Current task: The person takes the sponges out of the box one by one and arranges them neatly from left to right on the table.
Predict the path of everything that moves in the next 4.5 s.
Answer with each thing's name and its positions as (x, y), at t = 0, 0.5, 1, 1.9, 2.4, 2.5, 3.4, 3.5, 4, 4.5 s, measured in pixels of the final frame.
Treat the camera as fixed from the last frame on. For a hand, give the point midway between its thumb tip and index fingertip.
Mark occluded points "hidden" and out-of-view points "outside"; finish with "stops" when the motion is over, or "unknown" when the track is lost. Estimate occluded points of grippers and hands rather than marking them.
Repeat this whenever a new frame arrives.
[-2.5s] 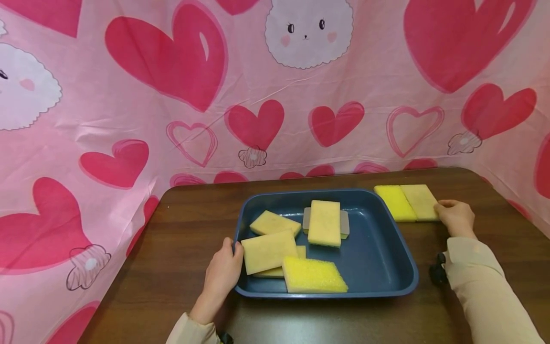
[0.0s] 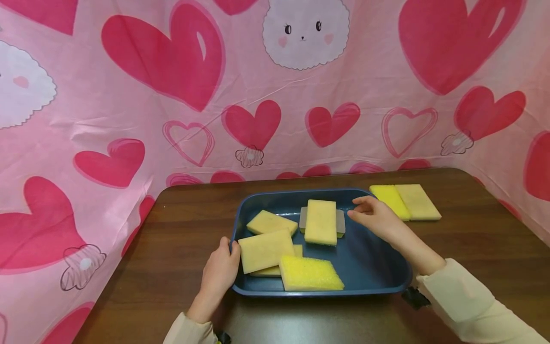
pale yellow sponge: (321, 222) (321, 222) (320, 221) (320, 222) (319, 220) (318, 219) (322, 208) (325, 206) (343, 194) (363, 186)
right hand: (352, 209) (344, 218) (335, 228) (333, 229) (333, 227) (333, 227) (340, 219) (343, 217) (362, 205) (386, 196)

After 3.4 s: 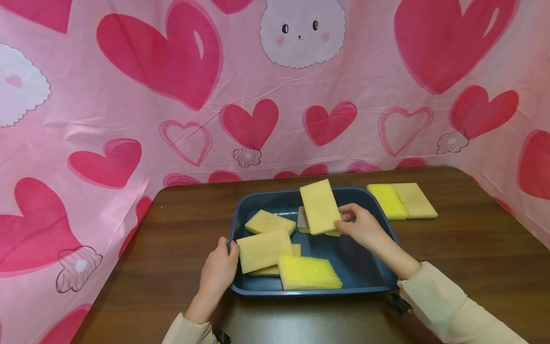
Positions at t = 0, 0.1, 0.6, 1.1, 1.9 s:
pale yellow sponge: (321, 206) (323, 204) (341, 192) (361, 185) (398, 178)
right hand: (338, 218) (341, 216) (360, 204) (383, 195) (424, 187)

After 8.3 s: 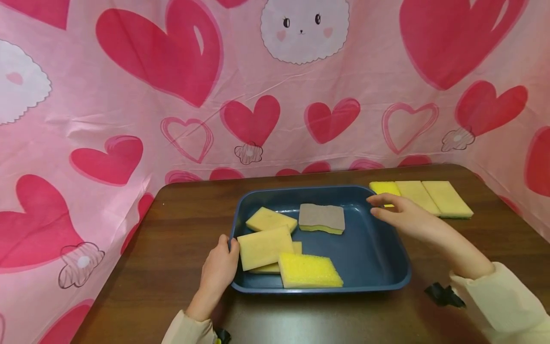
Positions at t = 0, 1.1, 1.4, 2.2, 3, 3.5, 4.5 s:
bright yellow sponge: (309, 270) (309, 270) (309, 271) (310, 270) (311, 269) (312, 269) (315, 246)
right hand: (372, 206) (325, 260) (323, 262) (324, 266) (325, 267) (327, 264) (335, 248)

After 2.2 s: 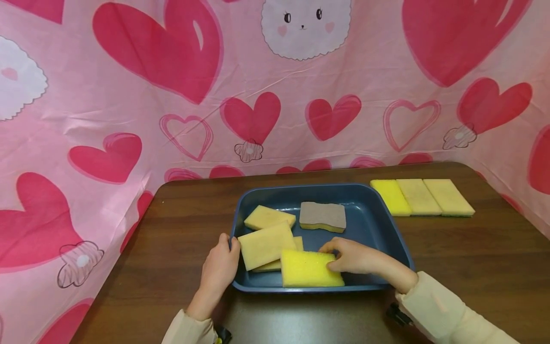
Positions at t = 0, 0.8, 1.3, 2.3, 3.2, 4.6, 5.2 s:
bright yellow sponge: (311, 269) (312, 268) (313, 268) (316, 245) (330, 227) (378, 217) (403, 219)
right hand: (325, 265) (326, 266) (328, 263) (336, 247) (354, 234) (402, 232) (429, 236)

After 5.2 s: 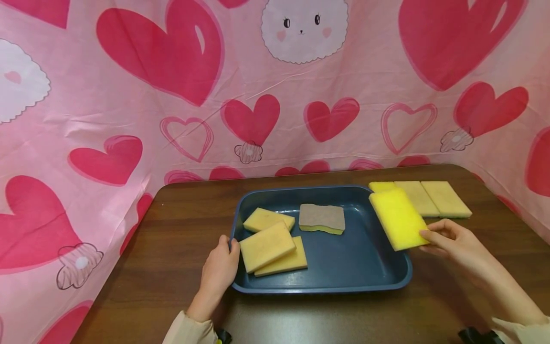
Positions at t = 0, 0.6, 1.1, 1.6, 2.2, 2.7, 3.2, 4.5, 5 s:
bright yellow sponge: (400, 219) (411, 223) (420, 227) (416, 231) (413, 233) stops

